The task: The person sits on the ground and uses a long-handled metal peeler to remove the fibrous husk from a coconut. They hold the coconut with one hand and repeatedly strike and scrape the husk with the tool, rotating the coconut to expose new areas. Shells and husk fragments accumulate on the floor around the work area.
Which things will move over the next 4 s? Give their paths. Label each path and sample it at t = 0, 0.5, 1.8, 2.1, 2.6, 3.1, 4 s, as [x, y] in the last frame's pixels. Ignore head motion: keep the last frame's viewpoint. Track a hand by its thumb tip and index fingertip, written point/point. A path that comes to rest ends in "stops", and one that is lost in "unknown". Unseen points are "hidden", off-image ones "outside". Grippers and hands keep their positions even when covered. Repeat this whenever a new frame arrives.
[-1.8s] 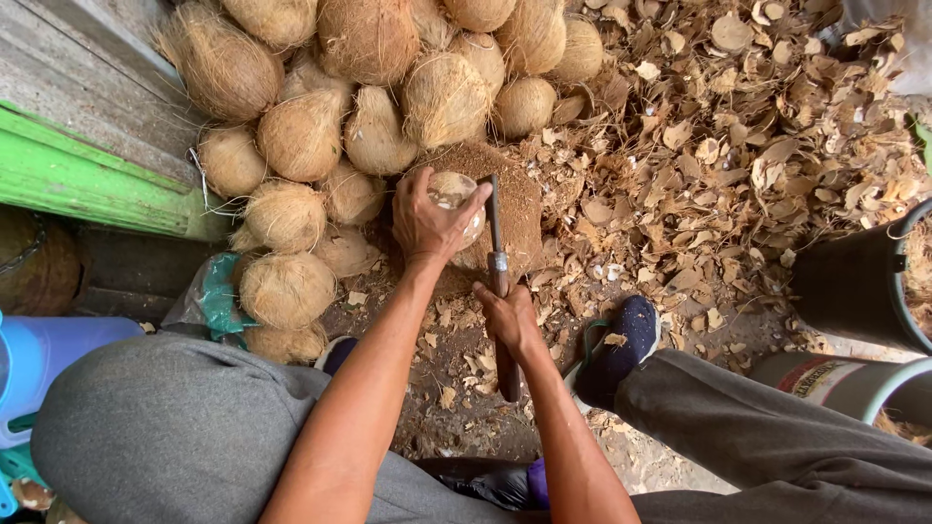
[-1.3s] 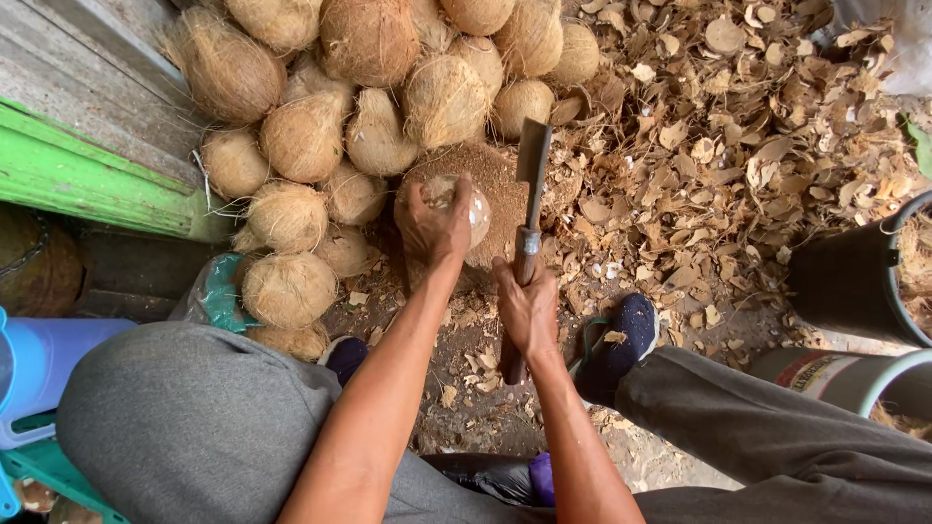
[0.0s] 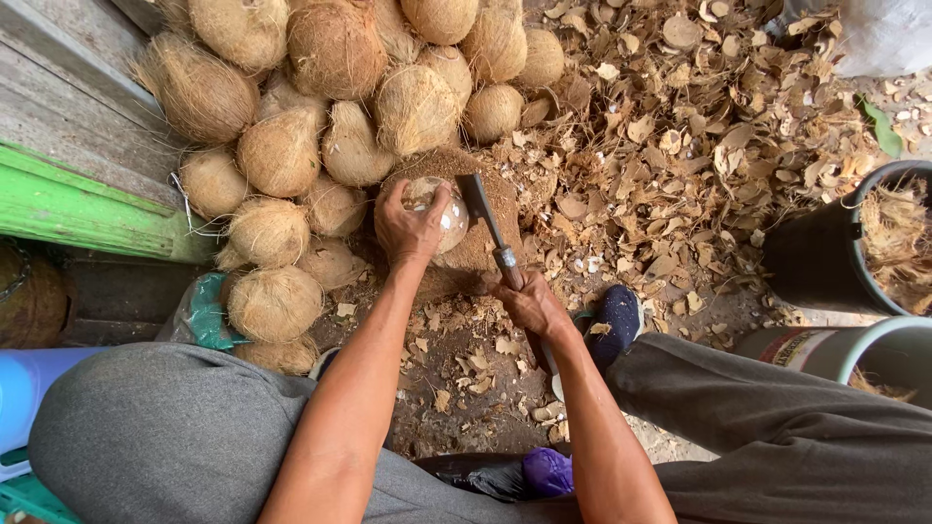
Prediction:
metal chopping blade with long wooden handle: [508, 268] [501, 271] [510, 235] [508, 233] [499, 245] [497, 253] [505, 255]
left hand: [447, 186]/[408, 184] [443, 191]/[408, 183] [427, 165]/[424, 190] [430, 166]/[424, 189] [422, 160]/[417, 185] [427, 165]/[416, 190] [453, 199]/[391, 175]
right hand: [499, 289]/[508, 282] [477, 294]/[496, 306] [485, 245]/[489, 271] [486, 246]/[491, 267] [482, 253]/[490, 272] [477, 274]/[483, 290] [481, 272]/[489, 285]

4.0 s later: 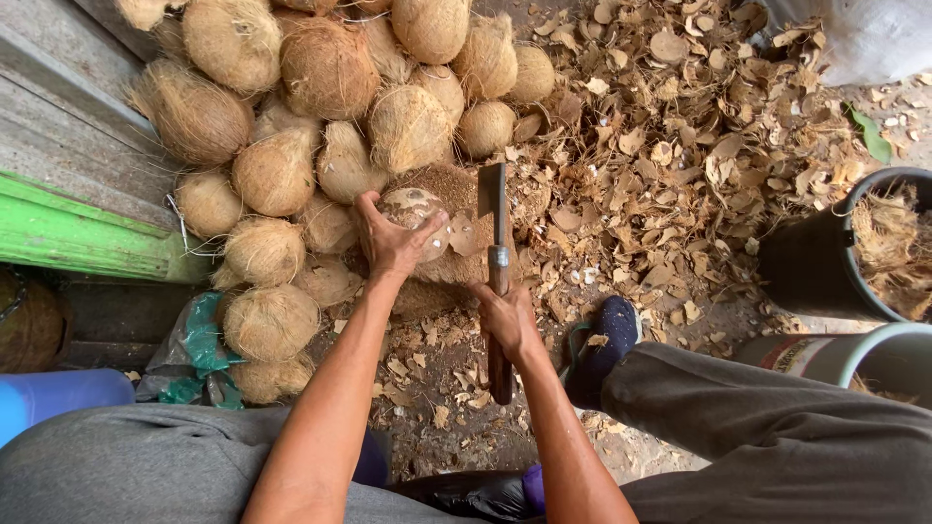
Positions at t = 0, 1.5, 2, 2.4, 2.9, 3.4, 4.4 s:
partly shelled coconut with white patches: [412, 226] [443, 222] [439, 222] [437, 221] [439, 218] [420, 219] [426, 233]
metal chopping blade with long wooden handle: [498, 269] [489, 262] [497, 277] [493, 259] [502, 254] [489, 273] [526, 272]
left hand: [446, 213]/[384, 191] [433, 190]/[441, 202] [433, 186]/[439, 197] [428, 185]/[437, 200] [431, 182]/[437, 198] [455, 220]/[396, 195] [433, 191]/[417, 188]
right hand: [475, 286]/[483, 299] [479, 274]/[487, 298] [481, 276]/[483, 298] [476, 270]/[478, 290] [475, 269]/[479, 289] [472, 284]/[474, 303] [504, 286]/[512, 307]

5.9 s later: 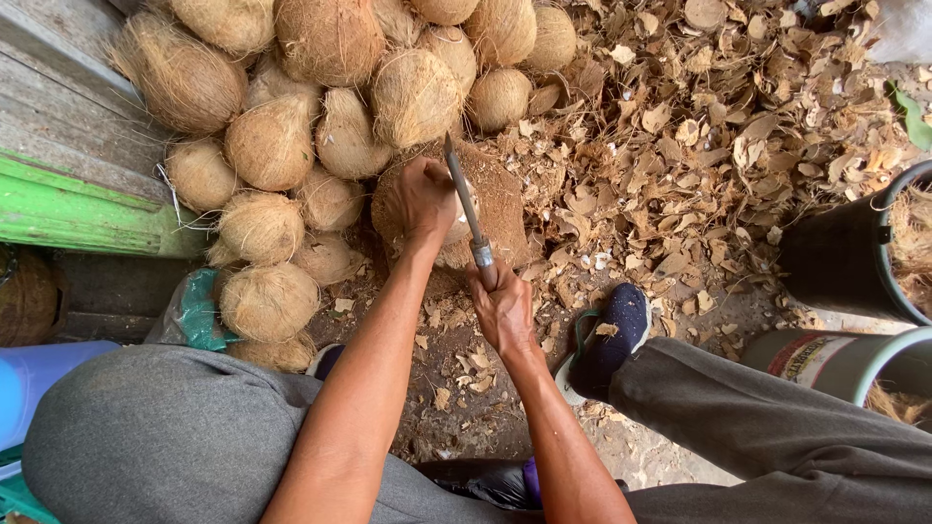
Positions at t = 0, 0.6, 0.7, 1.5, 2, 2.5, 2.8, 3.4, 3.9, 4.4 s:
partly shelled coconut with white patches: [443, 207] [437, 215] [435, 221] [431, 212] [421, 229] [420, 232] [426, 233] [420, 235] [419, 227] [437, 255]
metal chopping blade with long wooden handle: [484, 258] [506, 269] [500, 264] [500, 274] [541, 270] [484, 285] [488, 278] [504, 284] [501, 275] [506, 272]
left hand: [434, 164]/[438, 183] [442, 179]/[432, 187] [445, 178]/[433, 180] [431, 177]/[427, 194] [431, 215]/[413, 185] [404, 194]/[416, 203] [415, 198]/[427, 213] [398, 188]/[414, 209] [388, 189]/[402, 203] [470, 267]/[422, 216]
right hand: [480, 269]/[483, 287] [485, 280]/[496, 300] [481, 276]/[493, 297] [480, 288]/[478, 303] [515, 281]/[517, 301] [474, 301]/[476, 321] [479, 297]/[490, 325] [489, 296]/[498, 323] [483, 293]/[488, 317] [484, 285]/[486, 300]

